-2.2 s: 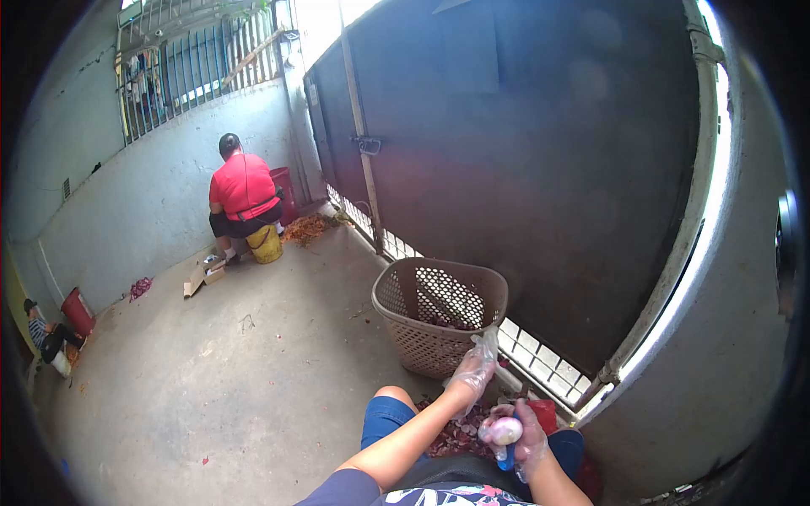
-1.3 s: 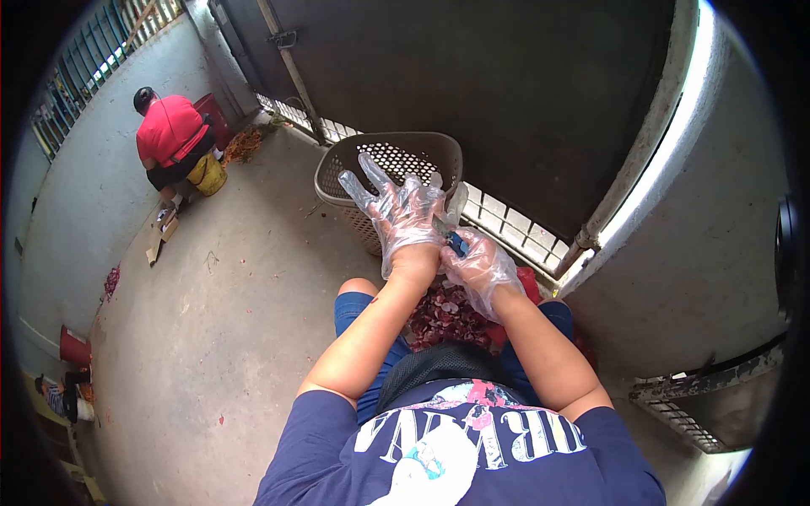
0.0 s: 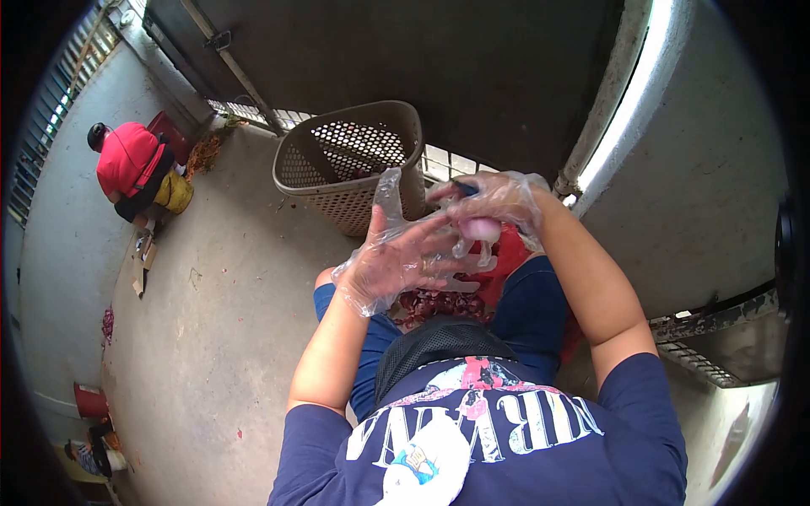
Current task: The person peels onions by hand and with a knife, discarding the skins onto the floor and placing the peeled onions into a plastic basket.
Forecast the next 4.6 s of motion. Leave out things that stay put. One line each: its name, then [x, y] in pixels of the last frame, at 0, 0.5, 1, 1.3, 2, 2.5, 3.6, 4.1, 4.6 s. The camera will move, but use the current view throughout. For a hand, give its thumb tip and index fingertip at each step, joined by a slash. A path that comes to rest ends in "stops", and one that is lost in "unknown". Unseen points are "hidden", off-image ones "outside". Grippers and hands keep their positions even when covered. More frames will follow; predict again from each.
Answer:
red onion: [481, 229] [487, 242] [494, 224] [475, 228] [432, 250] [436, 248] [429, 254] stops
blue-handled knife: [464, 190] [472, 206] [504, 200] [499, 236] [480, 228] [463, 246] [449, 259] stops
left hand: [370, 204]/[448, 216] [356, 218]/[430, 222] [341, 228]/[406, 206] [355, 225]/[410, 207] [409, 241]/[428, 231] [418, 246]/[439, 236] [410, 236]/[440, 232] stops
right hand: [450, 217]/[441, 204] [460, 234]/[447, 223] [480, 199]/[480, 202] [489, 200]/[472, 209] [457, 233]/[457, 212] [439, 254]/[441, 229] [455, 275]/[443, 244] [459, 275]/[450, 244] [464, 258]/[459, 236]

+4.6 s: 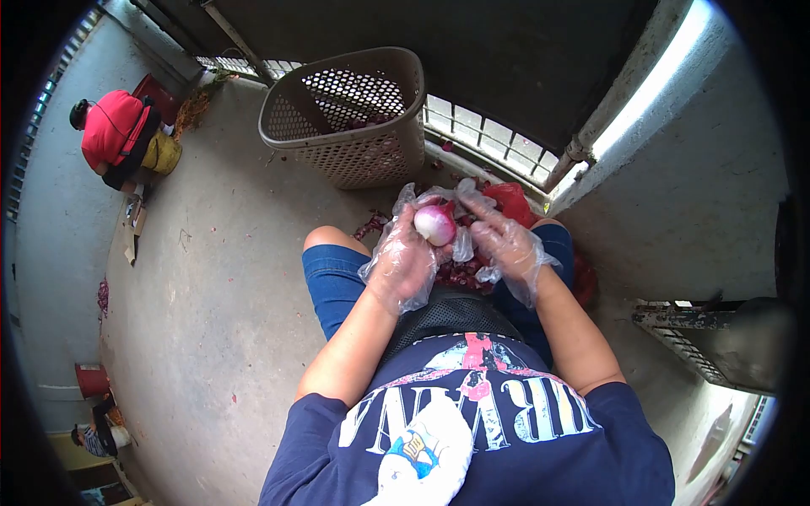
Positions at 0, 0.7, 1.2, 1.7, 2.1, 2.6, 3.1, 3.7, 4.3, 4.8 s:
red onion: [435, 224] [433, 232] [432, 217] [434, 215] [437, 215] [438, 213] stops
blue-handled knife: [461, 231] [462, 223] [460, 239] [451, 231] [454, 229] [450, 222] [456, 217] [455, 216] [448, 205] [452, 206]
left hand: [408, 201]/[439, 200] [418, 207]/[441, 198] [407, 194]/[445, 196] [410, 190]/[447, 193] [414, 186]/[444, 192] [417, 189]/[439, 189] [422, 184]/[442, 186] [424, 170]/[450, 182] [415, 183]/[439, 186] [418, 179]/[434, 187]
right hand: [471, 228]/[465, 200] [443, 242]/[436, 209] [464, 253]/[460, 214] [452, 242]/[449, 209] [455, 239]/[451, 204] [451, 232]/[448, 197] [457, 226]/[452, 195] [454, 231]/[451, 189] [445, 221]/[442, 201] [446, 219]/[441, 196]

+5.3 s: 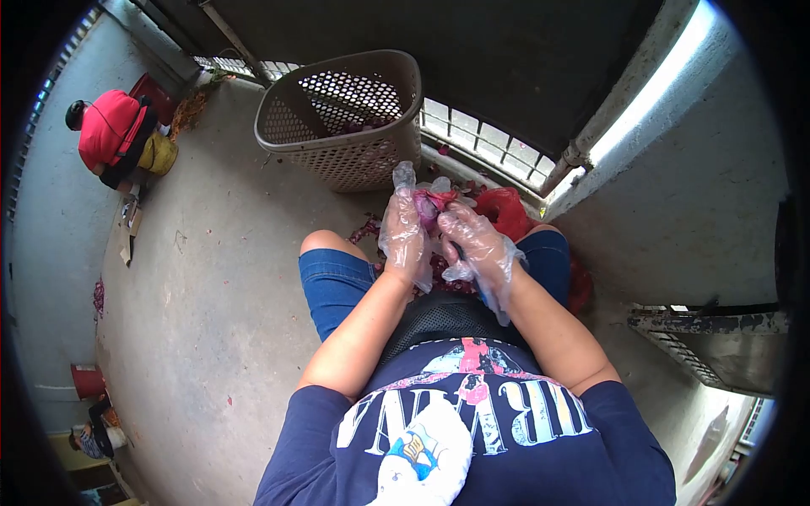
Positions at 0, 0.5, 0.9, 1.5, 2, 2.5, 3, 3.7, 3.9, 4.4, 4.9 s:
red onion: [427, 210] [427, 214] [431, 208] [417, 208] [441, 219] [437, 220] [439, 232] [413, 221] [417, 214] [427, 247] [419, 224]
blue-handled knife: [453, 240] [468, 234] [464, 233] [468, 228] [474, 225] [478, 217] [478, 219] [464, 228] [460, 231] [449, 238] [487, 238]
left hand: [396, 192]/[429, 191] [406, 189]/[438, 191] [411, 195]/[436, 194] [400, 206]/[415, 189] [417, 208]/[429, 195] [417, 215]/[438, 191] [423, 223]/[432, 198] [403, 231]/[405, 200] [392, 215]/[405, 193] [415, 212]/[444, 208] [397, 202]/[429, 207]
right hand: [440, 220]/[436, 222] [469, 214]/[464, 233] [468, 211]/[460, 230] [479, 206]/[471, 228] [478, 200]/[487, 238] [486, 194]/[493, 240] [492, 189]/[483, 235] [484, 199]/[486, 194] [473, 215]/[481, 192] [449, 256]/[441, 212] [464, 251]/[471, 220]

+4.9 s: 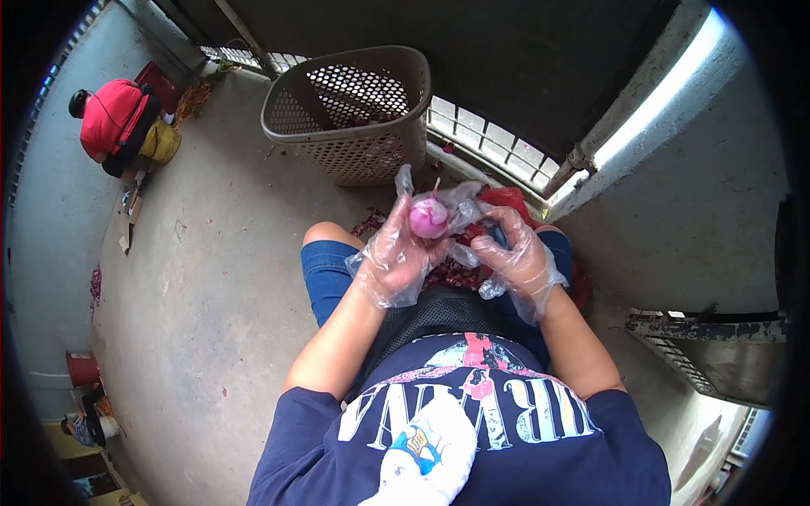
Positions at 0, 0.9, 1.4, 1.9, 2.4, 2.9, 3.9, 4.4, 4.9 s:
red onion: [428, 218] [463, 190] [443, 164] hidden hidden hidden [421, 213] [420, 203] [413, 207]
blue-handled knife: [495, 234] [411, 275] [434, 260] [401, 202] [439, 189] [418, 203] [473, 253] [506, 227] [450, 229]
left hand: [407, 195]/[438, 201] [381, 162]/[444, 143] [415, 135]/[442, 125] [432, 154]/[425, 115] [432, 165]/[421, 115] [440, 159]/[434, 120] [388, 186]/[431, 176] [394, 187]/[433, 182] [379, 172]/[430, 182]
right hand: [472, 245]/[479, 215] [416, 291]/[405, 273] [418, 285]/[411, 257] [414, 224]/[408, 165] [433, 210]/[432, 184] [426, 221]/[409, 189] [473, 286]/[469, 240] [505, 243]/[500, 187] [456, 249]/[439, 194]

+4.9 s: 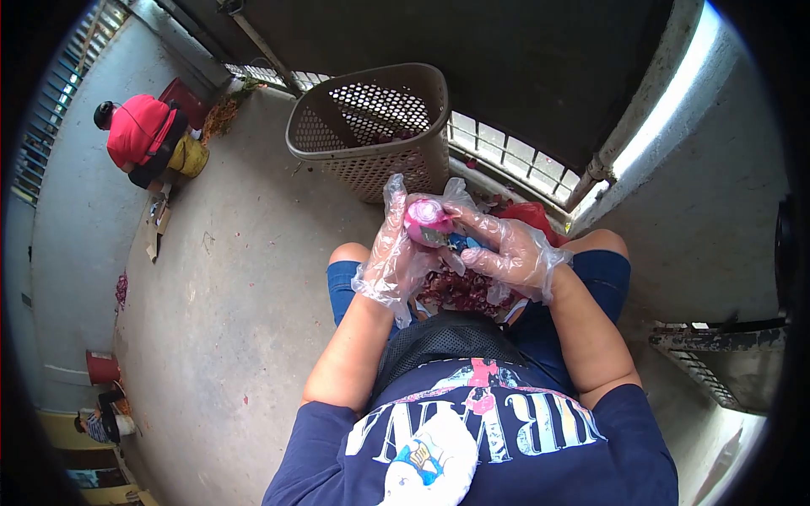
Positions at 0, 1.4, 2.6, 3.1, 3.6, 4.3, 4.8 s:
red onion: [427, 221] [439, 220] [445, 223] [442, 228] [449, 227] [438, 211] [447, 214]
blue-handled knife: [461, 242] [463, 244] [467, 229] [465, 244] [472, 219] [483, 215] [467, 233]
left hand: [393, 188]/[442, 196] [437, 190]/[451, 202] [429, 193]/[450, 197] [439, 197]/[457, 204] [435, 199]/[460, 205] [417, 192]/[444, 198] [429, 191]/[455, 193]
right hand: [465, 261]/[450, 208] [467, 261]/[453, 212] [465, 245]/[455, 203] [465, 258]/[453, 215] [471, 231]/[463, 201] [482, 228]/[482, 185] [469, 245]/[463, 202]

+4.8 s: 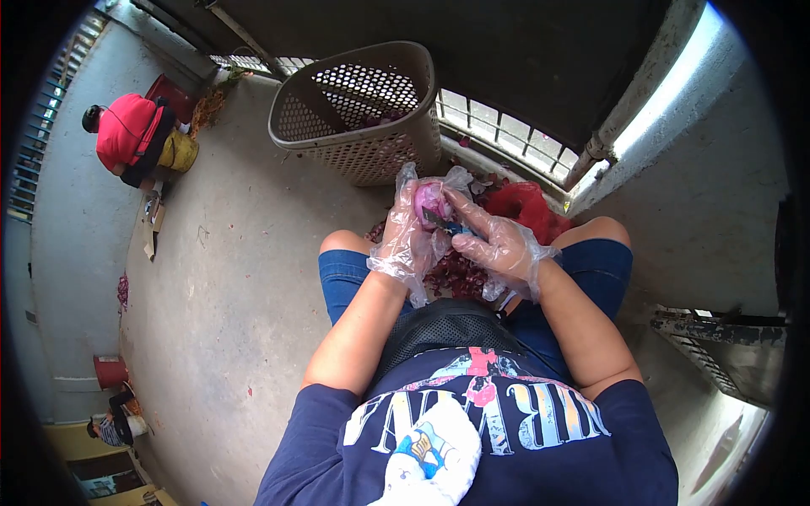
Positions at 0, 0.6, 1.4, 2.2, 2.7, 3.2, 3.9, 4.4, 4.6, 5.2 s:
red onion: [432, 205] [433, 208] [437, 206] [408, 198] [441, 207] [440, 197] [437, 200] [437, 201] [432, 201] [422, 203]
blue-handled knife: [453, 228] [448, 226] [453, 207] [478, 203] [468, 215] [469, 218] [466, 207] [484, 197] [469, 210] [492, 186]
left hand: [411, 181]/[440, 182] [407, 190]/[436, 187] [410, 187]/[441, 181] [386, 184]/[421, 182] [421, 190]/[451, 188] [431, 201]/[432, 176] [414, 192]/[429, 176] [425, 206]/[427, 180] [419, 202]/[420, 177] [396, 198]/[416, 184]
right hand: [455, 242]/[449, 192] [448, 243]/[445, 191] [451, 221]/[445, 182] [474, 220]/[470, 176] [468, 234]/[456, 192] [470, 234]/[465, 180] [465, 224]/[459, 186] [482, 203]/[474, 173] [475, 216]/[465, 176] [487, 197]/[488, 168]

